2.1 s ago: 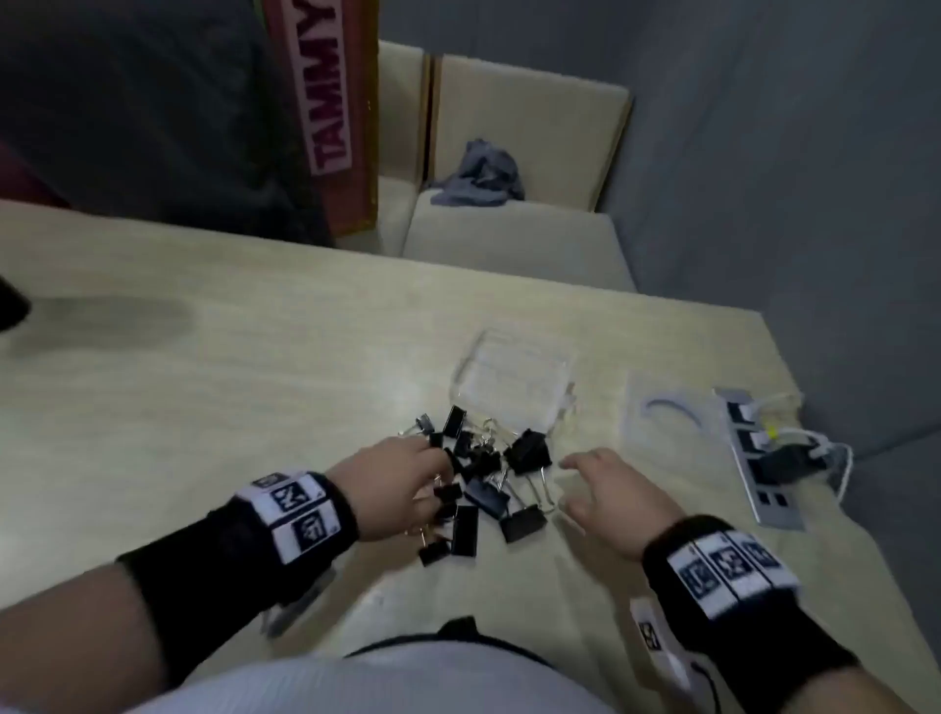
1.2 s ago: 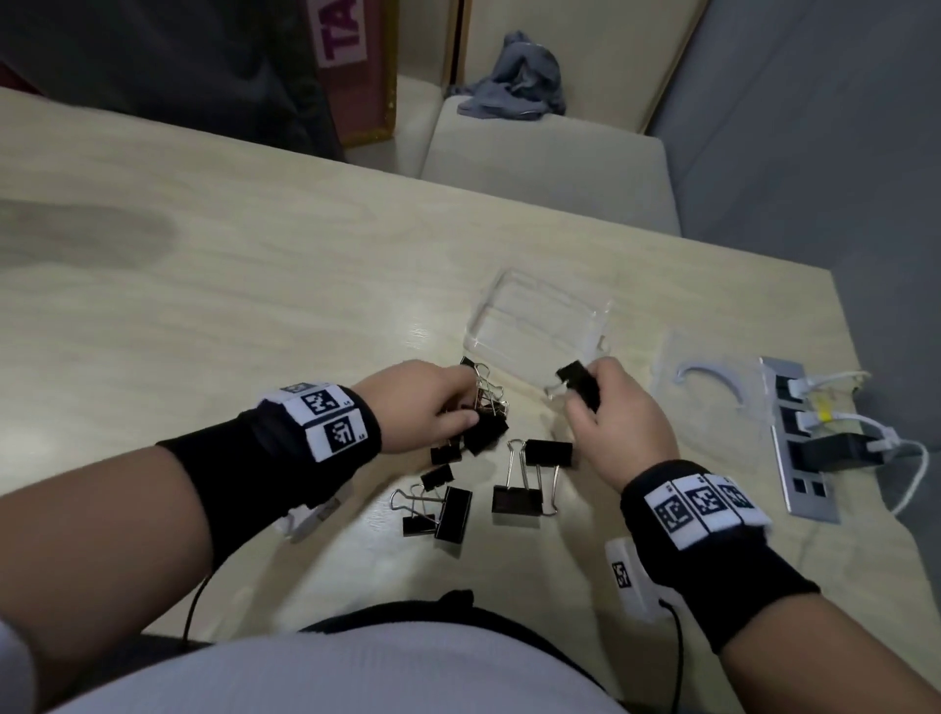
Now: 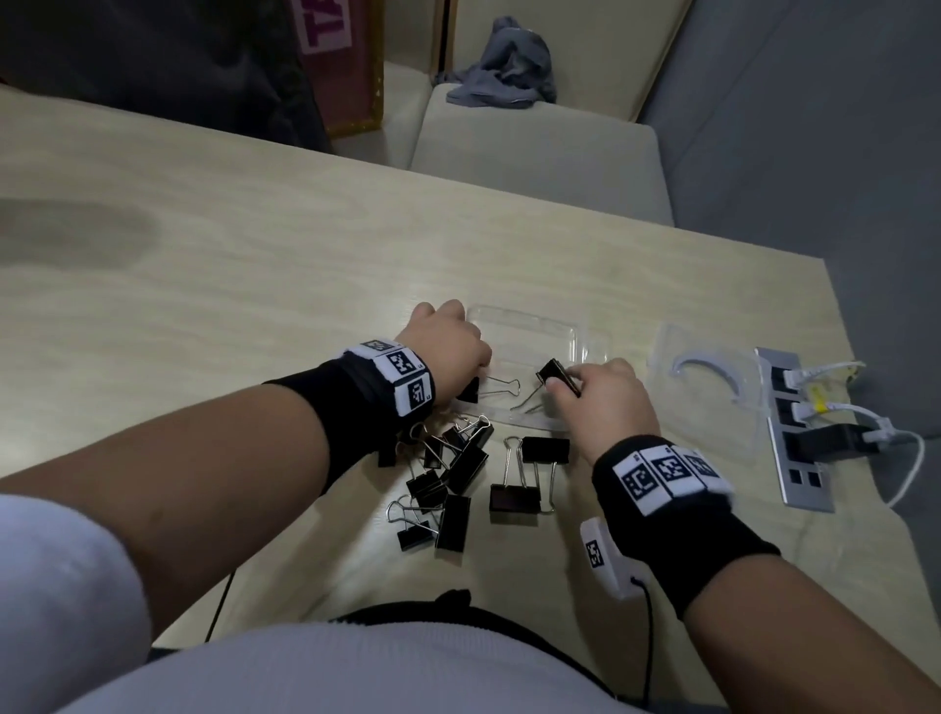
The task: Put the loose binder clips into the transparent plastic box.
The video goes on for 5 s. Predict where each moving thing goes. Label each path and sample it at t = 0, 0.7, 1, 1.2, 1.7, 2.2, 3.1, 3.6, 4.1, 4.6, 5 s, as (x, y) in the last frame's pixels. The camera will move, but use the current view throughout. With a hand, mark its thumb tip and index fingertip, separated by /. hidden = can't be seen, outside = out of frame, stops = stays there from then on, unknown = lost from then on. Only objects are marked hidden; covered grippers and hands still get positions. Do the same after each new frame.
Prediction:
large black binder clip: (469, 389) (473, 363) stops
large black binder clip: (545, 449) (557, 475) (584, 440) (580, 383) (530, 391) stops
large black binder clip: (515, 499) (515, 499) (515, 499) (515, 499) (515, 499) (524, 496) (550, 387) (560, 405) stops
large black binder clip: (453, 523) (453, 523) (453, 523) (453, 523) (453, 523) (453, 523) (453, 523) (449, 545) (509, 487) (554, 345) (555, 337)
small black binder clip: hidden hidden hidden hidden hidden hidden hidden hidden (407, 402) (405, 401) (402, 369)
left hand: (478, 363)/(484, 365) (478, 480)/(490, 465) (478, 466)/(470, 454) (477, 480)/(482, 471) (476, 400)/(516, 401) (460, 409)/(489, 389) (468, 422)/(485, 378) (404, 466)/(430, 421) (385, 400)/(403, 366) (399, 422)/(415, 395) (411, 394)/(413, 371)
right hand: (554, 376)/(569, 374) (556, 487)/(544, 456) (568, 445)/(565, 421) (564, 385)/(573, 361) (518, 475)/(520, 460) (518, 512)/(513, 482) (557, 406)/(542, 384) (443, 557)/(431, 514) (498, 501)/(498, 460) (540, 356)/(556, 325) (550, 366)/(548, 360)

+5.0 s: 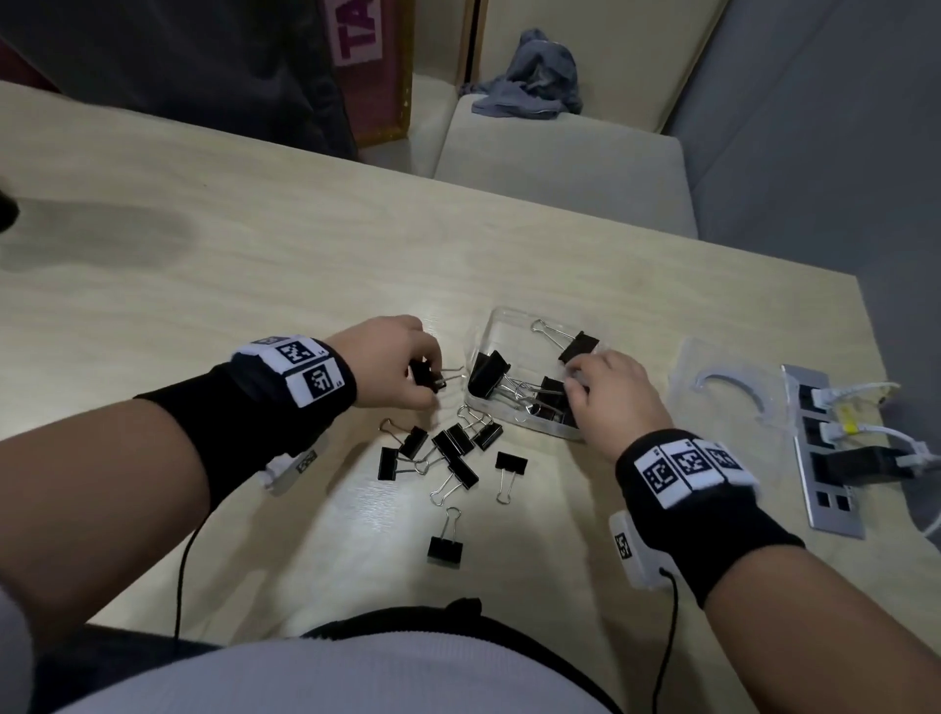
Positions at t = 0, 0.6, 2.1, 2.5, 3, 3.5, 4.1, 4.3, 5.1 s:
transparent plastic box: (535, 371) (535, 371) (535, 371) (535, 371) (535, 371) (549, 379) (538, 393) stops
large black binder clip: (578, 347) (574, 355) (569, 385) (569, 385) (569, 385) (569, 385) (563, 389) (553, 398) (551, 393)
small black binder clip: (444, 551) (444, 551) (441, 530) (474, 495) (515, 488) (524, 484) stops
small black binder clip: (425, 374) hidden (411, 368) (395, 366) (495, 323) (523, 356) stops
small black binder clip: (459, 439) (459, 439) (459, 439) (477, 445) (472, 430) (458, 436) stops
left hand: (433, 399)/(435, 377) (432, 412)/(444, 378) (419, 391)/(424, 360) (409, 389)/(414, 360) (508, 345)/(519, 315) (496, 370)/(510, 357) (515, 397)/(520, 366) (517, 394)/(519, 366) (508, 408)/(515, 398)
right hand: (571, 376)/(569, 370) (574, 376)/(578, 365) (447, 535)/(438, 497) (463, 507)/(464, 478) (498, 459)/(495, 444) (568, 326)/(575, 323) (551, 398)/(554, 376) (545, 412)/(545, 383) (539, 413)/(551, 363)

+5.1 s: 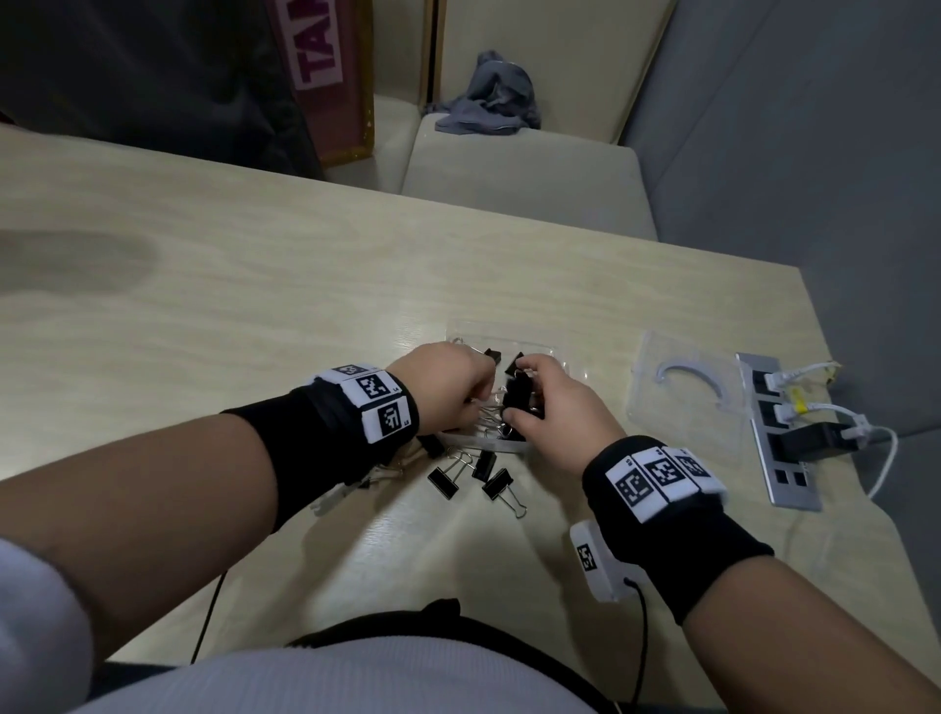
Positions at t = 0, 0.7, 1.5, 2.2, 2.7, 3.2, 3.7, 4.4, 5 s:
large black binder clip: (518, 392) (526, 336) hidden hidden hidden hidden hidden hidden hidden
small black binder clip: (497, 483) (497, 483) (497, 483) (480, 487) (531, 368) (531, 365) hidden hidden hidden
small black binder clip: (386, 449) (386, 449) (386, 449) (386, 449) (396, 441) (454, 339) (487, 347) (487, 347) hidden
small black binder clip: (443, 483) (443, 483) (443, 483) (443, 483) (443, 483) (443, 483) (443, 483) (453, 479) (519, 358)
small black binder clip: (484, 465) (484, 465) (484, 465) (484, 465) (484, 465) (493, 445) (502, 424) hidden hidden
left hand: (475, 407)/(482, 398) (505, 373)/(513, 311) (478, 394)/(444, 409) (383, 433)/(397, 417) (392, 468)/(391, 442) (469, 352)/(452, 325) (405, 441)/(388, 415) (430, 403)/(418, 383) (405, 388)/(415, 365)
right hand: (507, 411)/(515, 363) (523, 352)/(527, 337) (548, 399)/(538, 392) (485, 495)/(473, 466) (516, 360)/(528, 344) (476, 497)/(461, 475) (493, 423)/(496, 410) (466, 504)/(448, 494) (506, 373)/(519, 323)

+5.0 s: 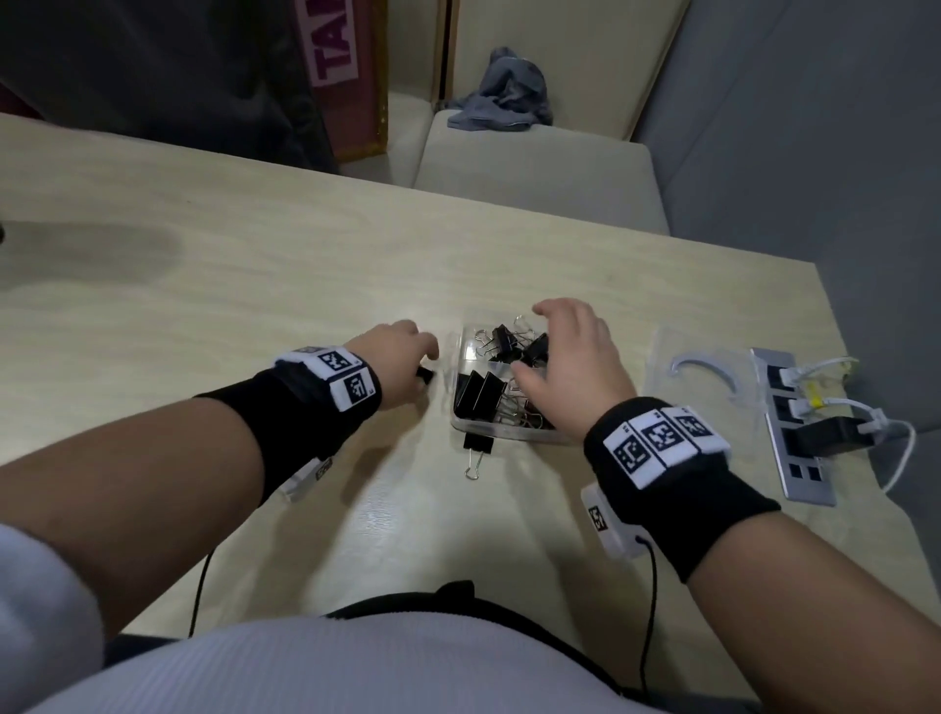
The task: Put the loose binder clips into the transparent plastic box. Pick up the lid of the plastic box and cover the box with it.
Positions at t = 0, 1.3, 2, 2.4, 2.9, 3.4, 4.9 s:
clear lid with blue handle: (701, 386) (701, 386) (665, 407) (664, 412) (643, 409) (672, 347) (508, 364)
left hand: (422, 377)/(432, 356) (483, 402)/(475, 329) (509, 387)/(505, 338) (513, 392)/(493, 357) (511, 398)/(494, 375) (500, 412)/(497, 373) (460, 367)/(434, 359)
right hand: (522, 362)/(536, 314) (530, 358)/(541, 325) (609, 421)/(645, 397) (610, 443)/(676, 423) (660, 426)/(714, 435) (734, 376)/(754, 358) (582, 372)/(586, 353)

